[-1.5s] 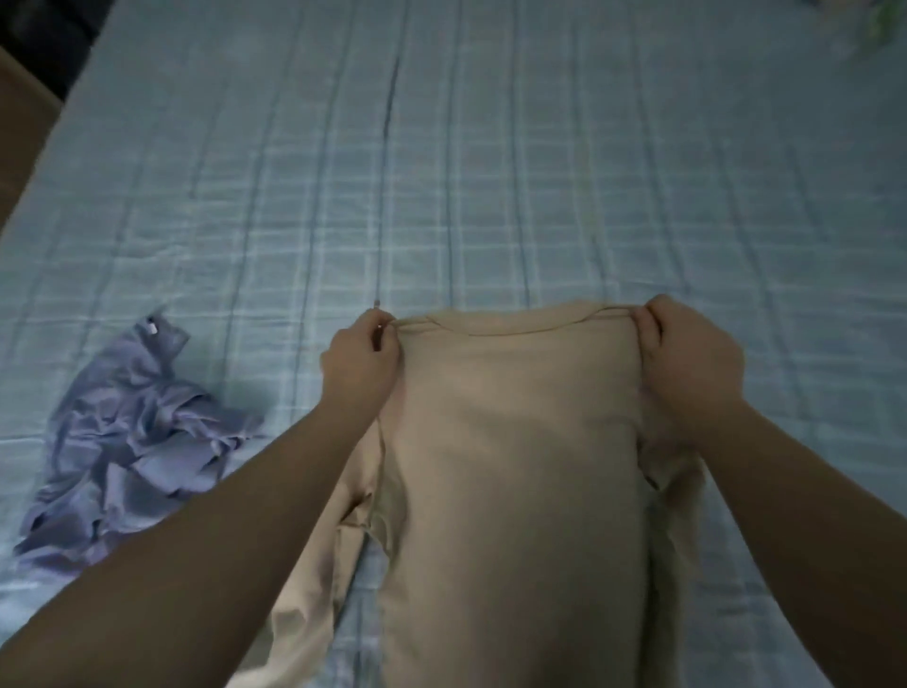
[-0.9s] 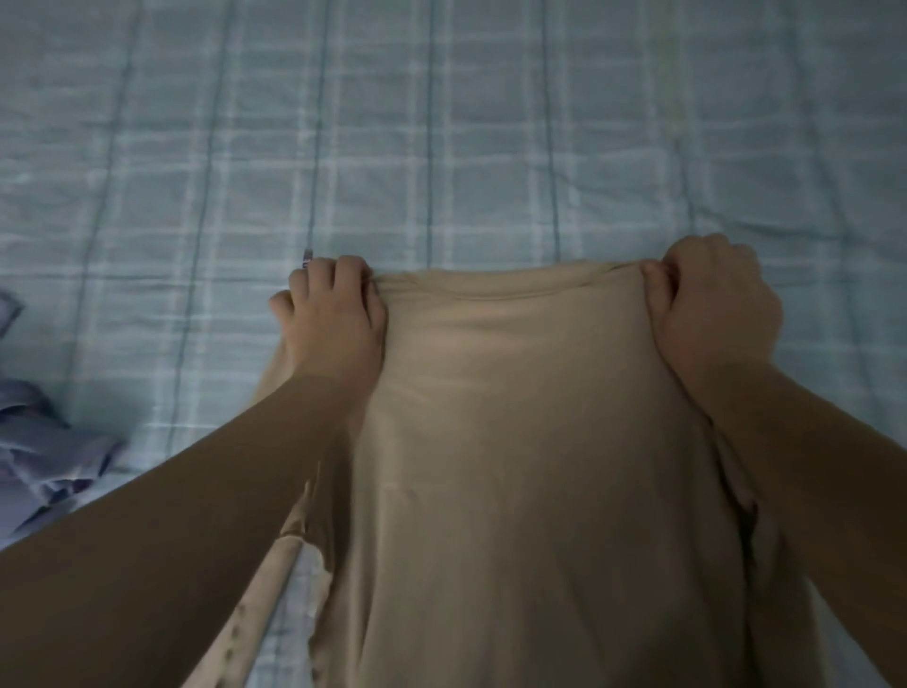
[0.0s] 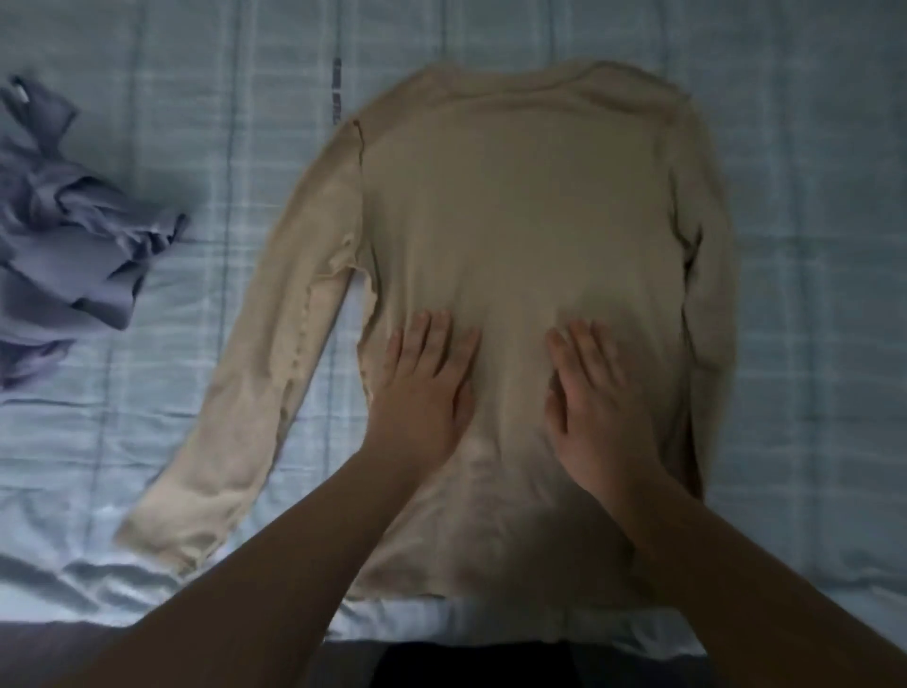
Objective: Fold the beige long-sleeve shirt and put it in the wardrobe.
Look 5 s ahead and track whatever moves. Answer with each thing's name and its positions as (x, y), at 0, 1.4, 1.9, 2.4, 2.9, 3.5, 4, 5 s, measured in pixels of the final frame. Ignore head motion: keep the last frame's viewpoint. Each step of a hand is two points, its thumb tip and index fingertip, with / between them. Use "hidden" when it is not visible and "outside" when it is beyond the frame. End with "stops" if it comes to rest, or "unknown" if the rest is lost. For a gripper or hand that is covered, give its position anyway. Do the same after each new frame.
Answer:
beige long-sleeve shirt: (517, 326) (529, 352) (519, 356) (511, 357) (523, 335) (504, 308) (473, 293) (432, 266)
left hand: (466, 382)/(468, 334) (442, 536)/(426, 534) (317, 520)/(308, 538) (333, 484)/(330, 435) (367, 287)/(364, 301) (290, 291)/(302, 271) (266, 206)/(269, 204) (227, 149)/(212, 163)
right hand: (558, 386)/(559, 336) (669, 574)/(654, 546) (699, 588)/(673, 542) (603, 535)/(598, 473) (431, 357)/(422, 309) (342, 275)/(346, 233) (323, 221)/(344, 178) (282, 191)/(297, 148)

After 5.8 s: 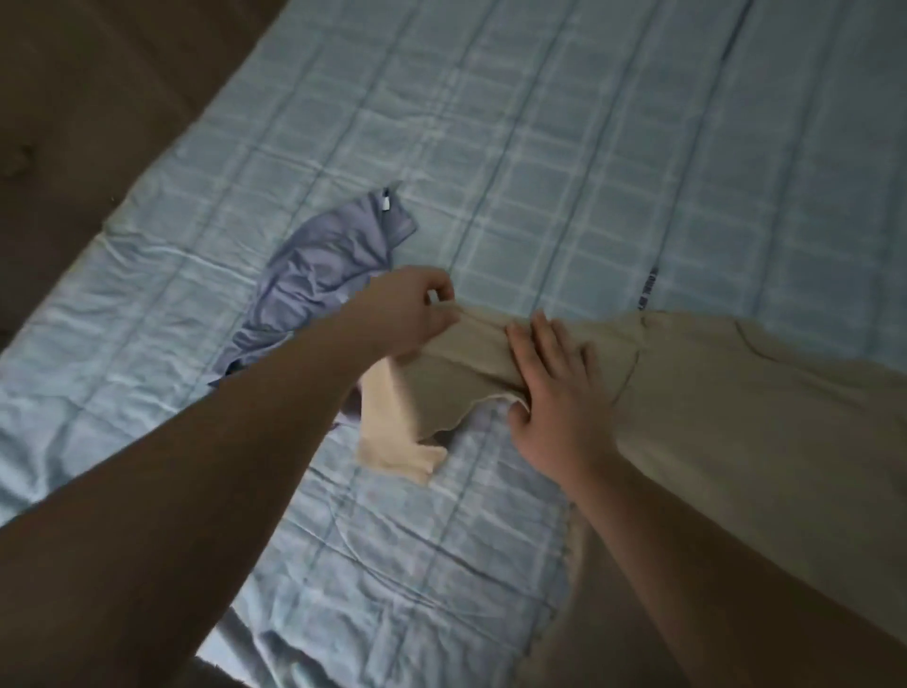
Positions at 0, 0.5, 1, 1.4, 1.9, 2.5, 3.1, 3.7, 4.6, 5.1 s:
beige long-sleeve shirt: (751, 546) (689, 512) (634, 479) (586, 450) (603, 464) (776, 603) (775, 595) (802, 619) outside outside
left hand: (456, 306)/(446, 304) (364, 312)/(370, 301) (366, 412)/(364, 415) (243, 320)/(249, 326) (254, 303)/(253, 305) (691, 430)/(690, 414) outside outside outside outside
right hand: (514, 405)/(516, 327) (478, 406)/(486, 331) (412, 409)/(415, 341) (332, 394)/(346, 339) (336, 399)/(338, 351) (723, 520)/(740, 460) outside outside outside outside

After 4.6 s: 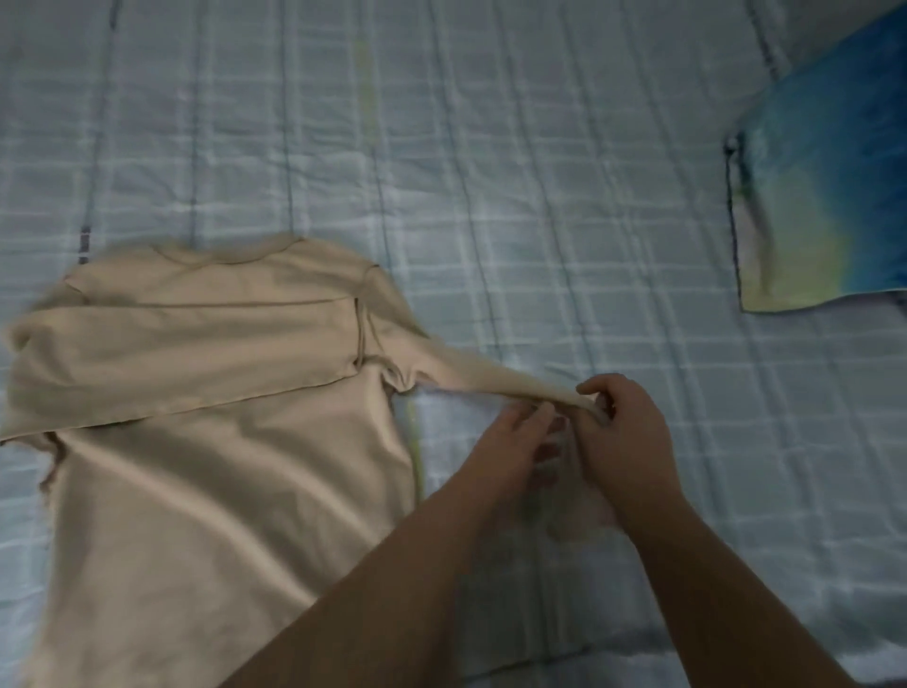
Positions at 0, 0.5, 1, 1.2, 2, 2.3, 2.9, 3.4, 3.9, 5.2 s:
beige long-sleeve shirt: (227, 489) (337, 431) (368, 415) (377, 412) (333, 433) (310, 438) (296, 435) (296, 425) (313, 432) (252, 442)
left hand: (551, 406)/(561, 413) (658, 346)/(645, 342) (662, 362)/(663, 335) (645, 358)/(659, 364) (514, 329)/(526, 319) (491, 322)/(482, 312) (404, 329)/(417, 329) (431, 262)/(434, 264) (611, 379)/(611, 340) (327, 292)/(328, 299)
right hand: (574, 410)/(576, 395) (692, 359)/(682, 374) (686, 373)/(682, 344) (725, 331)/(726, 316) (707, 373)/(706, 375) (679, 358)/(688, 384) (694, 381)/(693, 377) (715, 354)/(715, 354) (722, 368)/(727, 368) (371, 344)/(383, 297)

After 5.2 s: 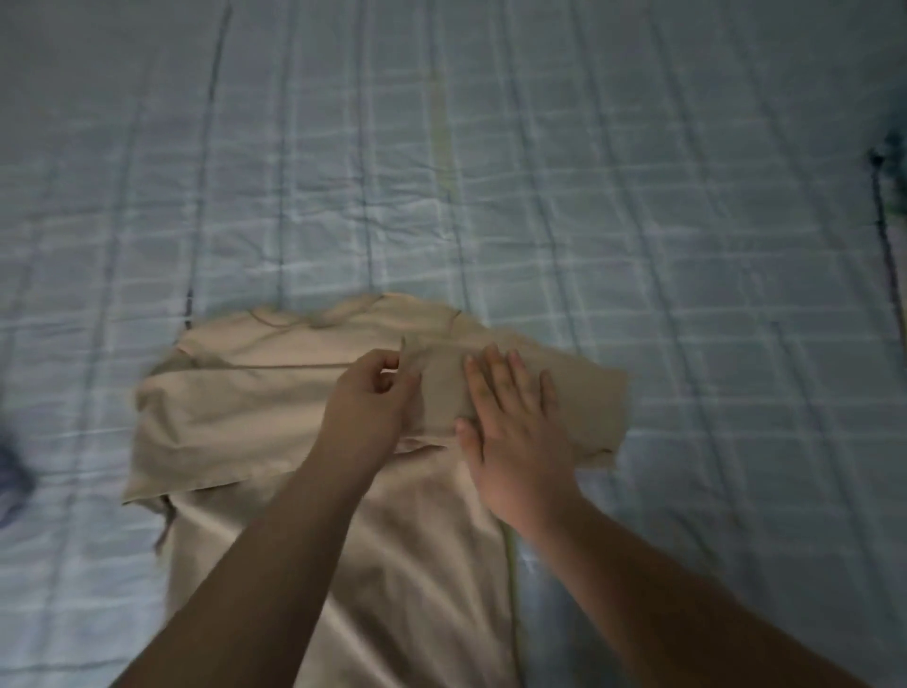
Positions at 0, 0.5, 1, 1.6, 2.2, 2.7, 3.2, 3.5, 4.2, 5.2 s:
beige long-sleeve shirt: (347, 532) (307, 521) (304, 523) (289, 572) (303, 589) (298, 607) (252, 588) (269, 481) (313, 393) (324, 396)
left hand: (419, 366)/(419, 373) (157, 382)/(160, 404) (143, 408)/(143, 408) (144, 587)/(127, 544) outside outside outside (76, 499)/(78, 498) (154, 309)/(165, 310) (226, 443)/(221, 399)
right hand: (464, 419)/(474, 363) (293, 420)/(317, 374) (287, 423)/(303, 375) (333, 583)/(352, 511) outside outside (498, 665)/(480, 654) (471, 443)/(474, 434) (436, 275)/(444, 271) (427, 395)/(442, 351)

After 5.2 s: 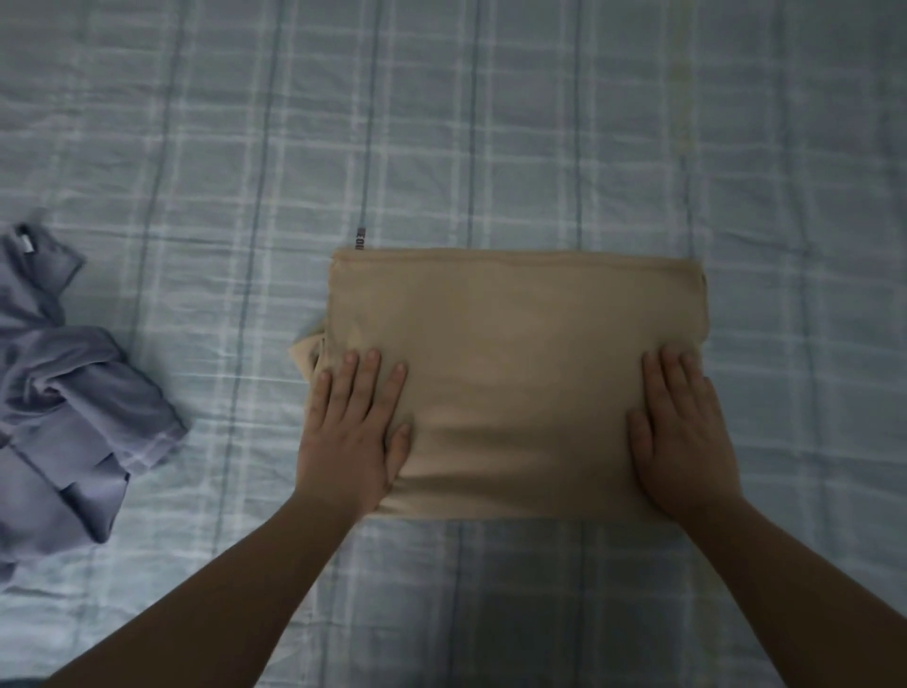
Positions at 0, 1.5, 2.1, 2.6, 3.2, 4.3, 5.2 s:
beige long-sleeve shirt: (514, 386) (520, 397) (517, 390) (514, 392) outside (495, 626) (490, 623)
left hand: (404, 421)/(395, 368) (516, 284)/(510, 253) (528, 289)/(513, 265) (513, 218)/(498, 226) outside (465, 644)/(463, 575) (436, 586)/(416, 515)
right hand: (637, 408)/(653, 358) (500, 517)/(483, 532) (487, 506)/(492, 519) (574, 526)/(565, 523) outside (546, 624)/(544, 561) (553, 596)/(564, 532)

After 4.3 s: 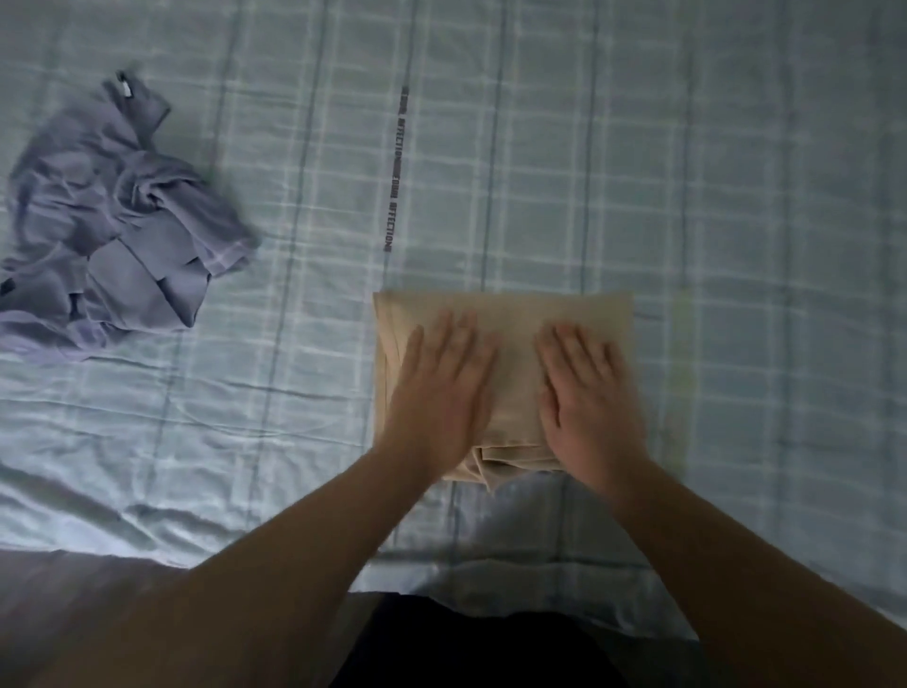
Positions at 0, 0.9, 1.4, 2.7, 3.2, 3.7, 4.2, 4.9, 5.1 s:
beige long-sleeve shirt: (506, 383) (502, 391) (503, 390) (474, 376) (385, 368) (419, 382) (426, 393) stops
left hand: (483, 390)/(483, 346) (459, 362)/(445, 312) (461, 368)/(441, 317) (508, 270)/(528, 277) (378, 319)/(379, 315) (411, 317)/(414, 315) (404, 327)/(382, 328) (410, 415)/(399, 365) (409, 411)/(398, 362)
right hand: (547, 383)/(548, 339) (554, 371)/(565, 323) (564, 382)/(578, 331) (517, 431)/(547, 419) (330, 458)/(361, 414) (408, 417)/(426, 350) (431, 487)/(431, 434) (437, 404)/(450, 355) (444, 400)/(456, 350)

